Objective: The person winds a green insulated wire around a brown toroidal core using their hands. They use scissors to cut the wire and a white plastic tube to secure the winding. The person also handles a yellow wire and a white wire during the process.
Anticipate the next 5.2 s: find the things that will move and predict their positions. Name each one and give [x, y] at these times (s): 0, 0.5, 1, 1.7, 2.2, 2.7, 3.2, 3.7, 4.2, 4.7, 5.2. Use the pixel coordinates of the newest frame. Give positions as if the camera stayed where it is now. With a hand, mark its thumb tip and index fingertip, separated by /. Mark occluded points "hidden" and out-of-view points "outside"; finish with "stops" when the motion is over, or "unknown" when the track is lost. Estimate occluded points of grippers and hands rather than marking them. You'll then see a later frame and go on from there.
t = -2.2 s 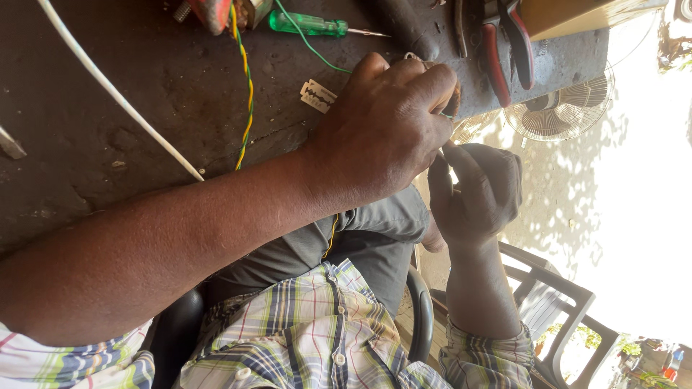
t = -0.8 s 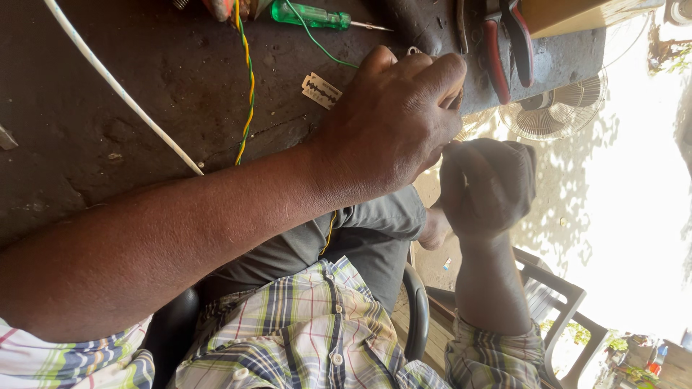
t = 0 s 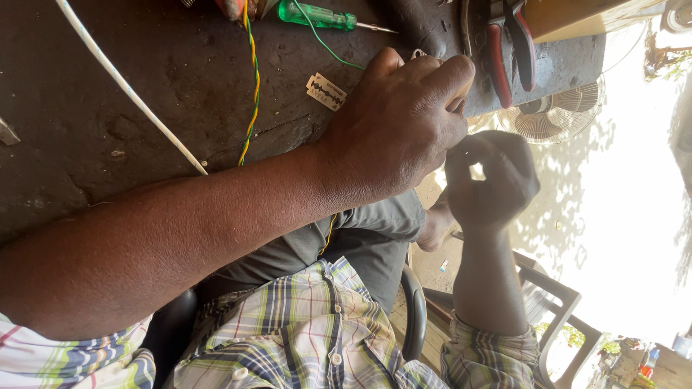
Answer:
left hand: [445, 142]/[435, 143] [446, 142]/[433, 145] [454, 144]/[441, 149] [453, 142]/[440, 144] [456, 142]/[445, 146] [453, 139]/[438, 144] [452, 141]/[439, 145] [461, 146]/[455, 144] [450, 138]/[434, 145] [452, 141]/[445, 145] [462, 140]/[453, 139]
right hand: [458, 142]/[463, 146] [463, 146]/[469, 151] [474, 136]/[479, 136] [459, 142]/[468, 144] [461, 140]/[472, 142] [484, 135]/[485, 133] [462, 144]/[464, 151] [483, 142]/[466, 133] [460, 149]/[467, 151] [468, 147]/[473, 142] [478, 146]/[489, 142]

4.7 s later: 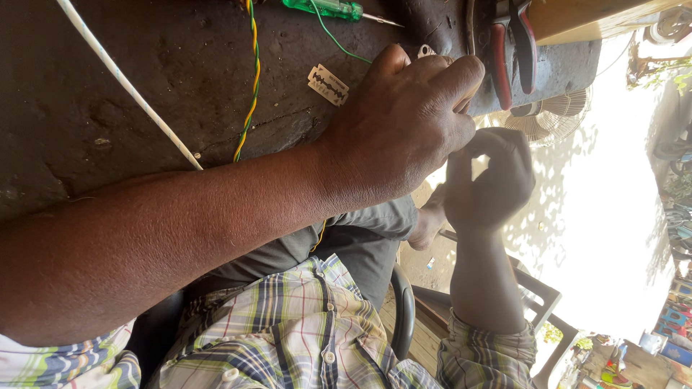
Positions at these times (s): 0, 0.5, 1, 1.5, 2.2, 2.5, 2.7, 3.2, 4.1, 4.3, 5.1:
right hand: [466, 145]/[472, 139] [476, 144]/[488, 140] [470, 145]/[480, 143] [492, 132]/[468, 140] [467, 142]/[473, 141] [466, 155]/[466, 145] [470, 157]/[466, 151] [457, 145]/[464, 144] [487, 139]/[489, 129] [457, 150]/[470, 149] [478, 150]/[464, 148]

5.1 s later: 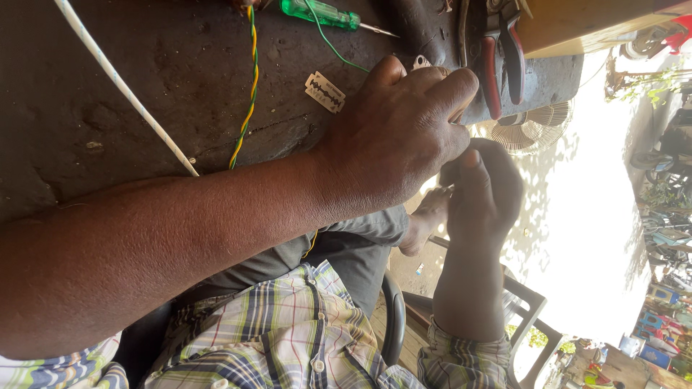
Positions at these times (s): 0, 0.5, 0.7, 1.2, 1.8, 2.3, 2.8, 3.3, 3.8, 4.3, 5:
right hand: [472, 159]/[458, 157] [456, 155]/[462, 155] [459, 153]/[466, 153] [469, 154]/[479, 147] [451, 154]/[445, 155] [459, 156]/[466, 151] [463, 153]/[452, 142] [465, 156]/[469, 156] [473, 153]/[450, 144] [463, 156]/[464, 158] [465, 158]/[468, 152]

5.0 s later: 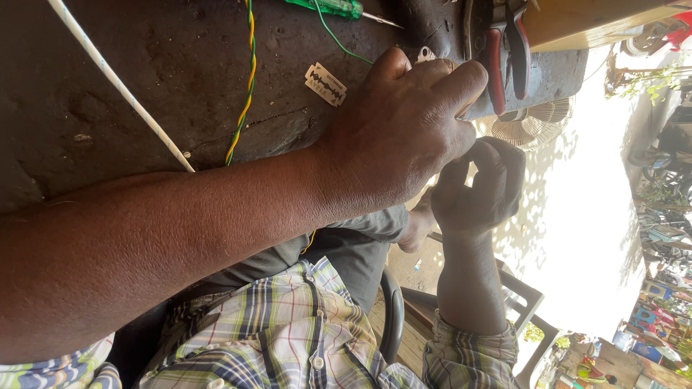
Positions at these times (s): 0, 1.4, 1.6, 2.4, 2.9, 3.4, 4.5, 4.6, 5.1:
brown wound stator core: [463, 109] [466, 111] [466, 111] [467, 112] [466, 115] [472, 109] [470, 79] stops
green insulated wire: hidden hidden hidden hidden hidden [408, 202] [406, 105] [406, 106] [421, 113]
left hand: [455, 143]/[444, 145] [456, 142]/[444, 149] [461, 145]/[445, 147] [461, 141]/[447, 146] [460, 146]/[449, 146] [476, 154]/[485, 139] [391, 138]/[377, 122] [391, 135]/[376, 122] [398, 133]/[385, 125]
right hand: [470, 153]/[473, 148] [472, 148]/[472, 138] [484, 144]/[479, 139] [471, 154]/[469, 142] [464, 155]/[466, 153] [451, 209]/[484, 198] [442, 209]/[462, 199] [446, 196]/[470, 188] [448, 119]/[474, 110]

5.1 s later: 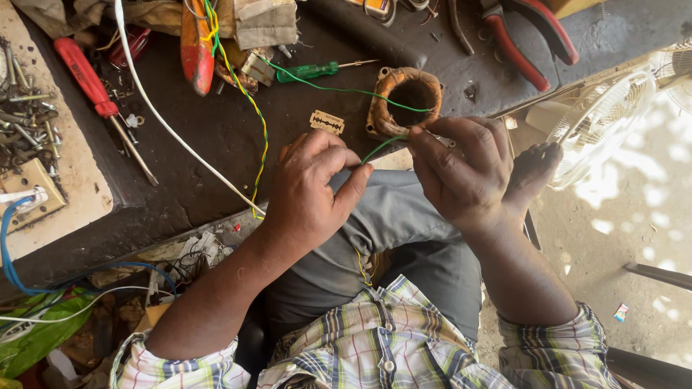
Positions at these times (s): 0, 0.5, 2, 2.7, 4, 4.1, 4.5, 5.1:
green insulated wire: [351, 91] [351, 91] [399, 147] [386, 145] [397, 155] [392, 156] [399, 161] [391, 160]
green insulated wire: [378, 148] [381, 145] [391, 148] [374, 148] [390, 167] [386, 168] [394, 171] [389, 166]
left hand: [368, 170]/[355, 168] [366, 163]/[356, 148] [385, 156]/[393, 132] [373, 163]/[368, 148] [387, 182]/[389, 176] [383, 181]/[389, 173] [389, 183]/[394, 175] [385, 178]/[387, 172]
right hand: [412, 142]/[414, 130] [416, 145]/[424, 130] [419, 152]/[428, 126] [418, 145]/[429, 126] [421, 140]/[428, 124] [420, 148]/[441, 119] [362, 248]/[379, 197] [357, 224]/[355, 215]

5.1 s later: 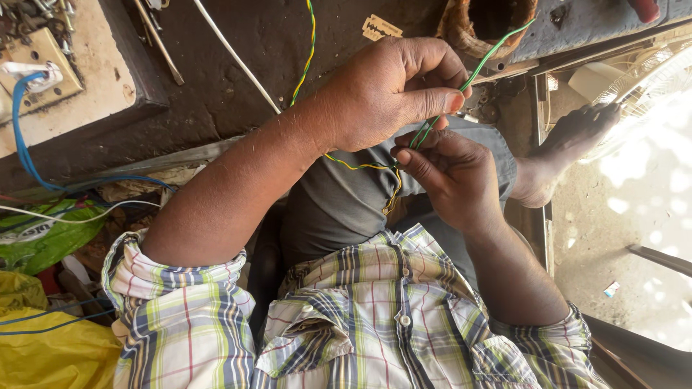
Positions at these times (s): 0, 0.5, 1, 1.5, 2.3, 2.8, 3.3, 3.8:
green insulated wire: [467, 84] [462, 97] [455, 92] [438, 84] [424, 90] stops
green insulated wire: [461, 92] [451, 112] [448, 108] [442, 102] [420, 132] [427, 114] stops
metal scissors: hidden hidden hidden hidden hidden hidden [426, 224] [387, 182]
left hand: [462, 101]/[462, 96] [376, 177]/[374, 144] [372, 178]/[369, 172] [368, 176]/[362, 175] [375, 184]/[366, 182] [372, 176]/[364, 173] [375, 175]/[370, 172] [376, 181]/[369, 176]
right hand: [403, 158]/[402, 147] [403, 156]/[402, 144] [403, 149]/[401, 138] [404, 150]/[402, 136] [504, 38]/[537, 11] [492, 200]/[520, 149] [459, 290]/[453, 238] [424, 254]/[410, 208]

